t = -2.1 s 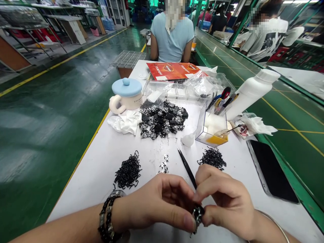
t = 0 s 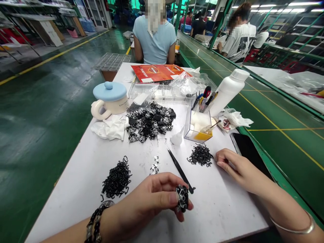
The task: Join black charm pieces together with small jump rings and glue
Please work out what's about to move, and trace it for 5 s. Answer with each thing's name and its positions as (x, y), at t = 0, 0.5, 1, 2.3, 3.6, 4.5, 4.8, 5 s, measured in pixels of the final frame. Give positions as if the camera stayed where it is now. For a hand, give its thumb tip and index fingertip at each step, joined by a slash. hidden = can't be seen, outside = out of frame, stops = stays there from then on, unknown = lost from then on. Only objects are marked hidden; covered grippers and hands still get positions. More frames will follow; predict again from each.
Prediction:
black and silver charm piece: (182, 198) (178, 188) (173, 176) (171, 173) (175, 186) (173, 187) stops
small black hook-shaped ring: (216, 159) (215, 166) (181, 179) hidden hidden hidden hidden hidden
left hand: (182, 197)/(186, 190) (177, 187)/(184, 183) (171, 177)/(178, 170) (168, 170)/(176, 171) (165, 189)/(178, 181) (181, 198)/(172, 187) (176, 195)/(169, 188) (172, 191)/(168, 184)
right hand: (219, 164)/(221, 166) (219, 168)/(214, 163) (181, 184)/(189, 183) (180, 180)/(175, 178) (178, 188)/(173, 180) (176, 186)/(180, 190) (172, 183)/(179, 190) (180, 162)/(179, 158)

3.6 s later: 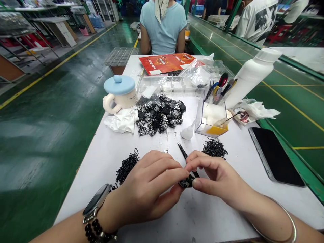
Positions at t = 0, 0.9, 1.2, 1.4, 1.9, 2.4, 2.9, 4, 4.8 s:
small white glue bottle: (187, 133) (187, 133) (187, 133) (187, 133) (186, 134) (219, 137) (228, 169) (235, 178) (196, 137)
left hand: (175, 183)/(190, 176) (193, 193)/(182, 181) (187, 189)/(179, 182) (183, 185)/(179, 178) (179, 185)/(177, 176) stops
right hand: (189, 183)/(184, 175) (188, 181)/(191, 185) (183, 178)/(190, 185) (191, 156)/(190, 152) (187, 137)/(191, 132) (225, 132)/(224, 144) (222, 169)/(223, 169) (231, 178)/(225, 173) (199, 139)/(207, 139)

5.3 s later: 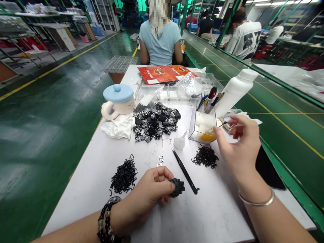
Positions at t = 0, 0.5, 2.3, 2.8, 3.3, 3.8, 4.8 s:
thin black applicator stick: (221, 126) hidden hidden (220, 127) (207, 164) (198, 167) (201, 172)

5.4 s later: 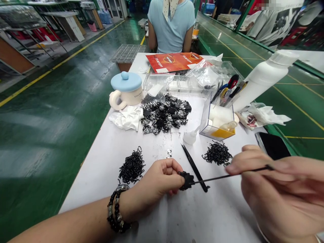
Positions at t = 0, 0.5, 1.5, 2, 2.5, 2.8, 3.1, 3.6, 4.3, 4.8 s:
black and silver charm piece: (186, 180) (188, 182) (191, 179) (189, 195) (189, 198) (193, 177) (193, 176) (296, 135) (193, 186) (193, 185)
thin black applicator stick: (257, 143) (281, 121) (241, 118) stops
left hand: (184, 184)/(182, 176) (183, 186)/(182, 177) (193, 183)/(188, 175) (184, 202)/(190, 193) (187, 202)/(191, 194) (189, 171)/(188, 180) (189, 169)/(191, 186) (191, 183)/(187, 173) (194, 194)/(193, 185) (190, 191)/(192, 186)

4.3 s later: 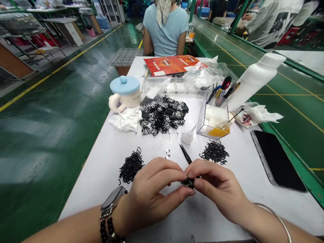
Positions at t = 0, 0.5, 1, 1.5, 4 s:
right hand: (193, 182)/(190, 180) (193, 182)/(190, 182) (193, 180)/(190, 181) (192, 179)/(191, 181) (263, 145)/(249, 139)

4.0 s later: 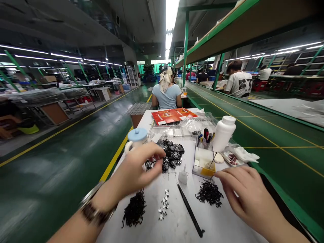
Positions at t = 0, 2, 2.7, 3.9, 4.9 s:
small white glue bottle: (183, 178) (211, 210) (204, 204) (206, 187) (185, 175)
black and silver charm piece: hidden (182, 216) (183, 218) (183, 218) outside
right hand: (225, 181)/(216, 176) (205, 216)/(212, 223) (199, 213)/(203, 217) (208, 187)/(211, 187) (172, 207)/(169, 207)

